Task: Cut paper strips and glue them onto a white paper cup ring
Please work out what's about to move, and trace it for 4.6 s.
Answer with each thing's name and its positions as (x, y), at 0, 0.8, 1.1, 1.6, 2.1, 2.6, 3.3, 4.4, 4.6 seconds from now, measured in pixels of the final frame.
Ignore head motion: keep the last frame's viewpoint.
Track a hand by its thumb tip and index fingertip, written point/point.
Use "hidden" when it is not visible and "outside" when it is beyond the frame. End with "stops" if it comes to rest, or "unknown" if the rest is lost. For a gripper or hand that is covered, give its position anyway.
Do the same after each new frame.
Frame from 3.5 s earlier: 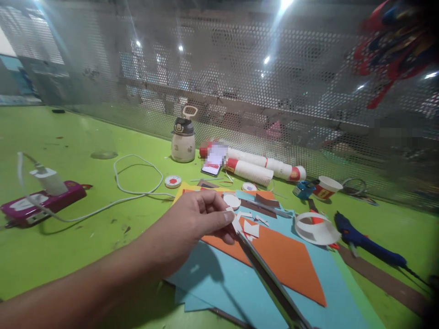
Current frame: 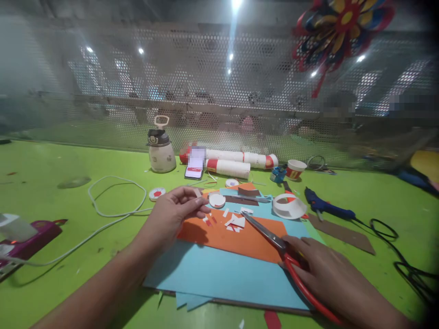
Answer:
small red and white paper strip: (199, 194) (191, 194) (190, 195) (193, 196) (196, 202) (196, 205) (210, 212) (205, 217) (191, 201)
left hand: (207, 199)/(202, 196) (199, 193)/(195, 198) (199, 193)/(196, 198) (200, 196)/(197, 202) (205, 201)/(199, 209) (204, 206)/(199, 211) (211, 211)/(213, 220) (207, 206)/(207, 214) (192, 193)/(194, 198)
right hand: (290, 256)/(283, 250) (229, 220)/(232, 229) (214, 224)/(219, 226) (223, 222)/(218, 230) (221, 202)/(223, 199) (214, 201)/(215, 195) (211, 214)/(213, 219) (215, 214)/(219, 218) (215, 214)/(217, 211)

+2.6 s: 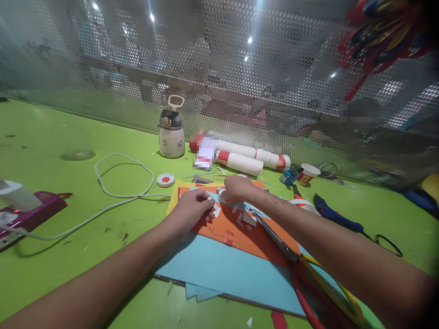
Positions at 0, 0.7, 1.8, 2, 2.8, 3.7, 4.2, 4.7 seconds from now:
small red and white paper strip: (211, 199) (225, 209) (220, 213) (206, 195) hidden (228, 243) (237, 237) (252, 262)
small red and white paper strip: hidden (227, 211) hidden hidden hidden hidden (237, 250) (249, 277)
left hand: (218, 202)/(214, 206) (227, 208)/(230, 218) (223, 203)/(222, 211) (207, 186)/(210, 192) (200, 180)/(201, 185) (235, 230)/(239, 254) (245, 247)/(247, 247) (262, 270)/(261, 274)
right hand: (223, 196)/(224, 190) (225, 211)/(226, 216) (227, 211)/(230, 215) (226, 210)/(227, 207) (217, 218)/(212, 213) (240, 250)/(238, 249) (251, 243)/(235, 237) (273, 273)/(257, 277)

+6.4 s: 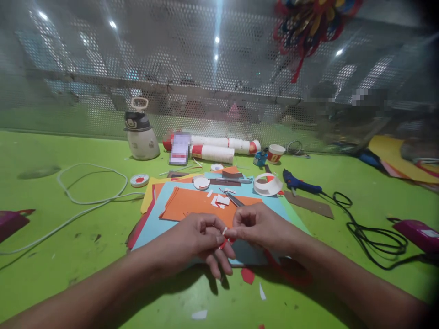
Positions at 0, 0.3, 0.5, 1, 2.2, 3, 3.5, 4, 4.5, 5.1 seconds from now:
small red and white paper strip: (225, 234) (221, 221) (222, 228) (224, 236) (224, 227) (222, 227) (225, 227) (227, 221) (225, 231) (236, 230)
small red and white paper strip: (226, 243) (228, 230) (224, 235) hidden (225, 229) (225, 227) (226, 227) (227, 222) (231, 226) (236, 231)
left hand: (233, 235)/(229, 239) (230, 224)/(225, 227) (232, 229)/(227, 230) (231, 229)/(224, 231) (230, 222)/(224, 229) stops
right hand: (225, 233)/(241, 236) (228, 219)/(235, 231) (228, 226)/(226, 237) (227, 230)/(219, 228) (226, 222)/(232, 231) (225, 221)/(231, 231) (220, 217)/(229, 225) (230, 210)/(229, 223) (223, 217)/(230, 228) (238, 216)/(239, 225)

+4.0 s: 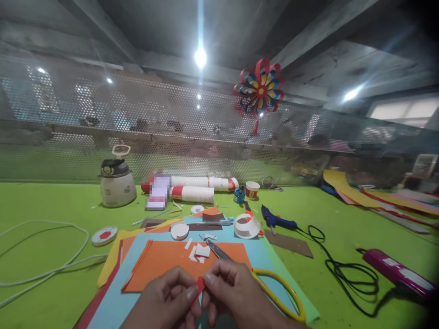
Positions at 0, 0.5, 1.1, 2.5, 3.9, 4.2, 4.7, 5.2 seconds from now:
small red and white paper strip: (201, 286) (199, 301) (208, 301) (209, 314) (208, 327) (207, 311) (205, 325) (211, 314)
small red and white paper strip: (201, 287) (204, 293) (208, 302) (209, 315) hidden hidden hidden (211, 316)
right hand: (202, 272)/(205, 287) (196, 282)/(205, 295) (210, 279)/(212, 291) (210, 292)/(214, 304) (209, 305)/(207, 308) (212, 313)/(199, 321) (210, 306)/(203, 311) (213, 290)/(216, 307)

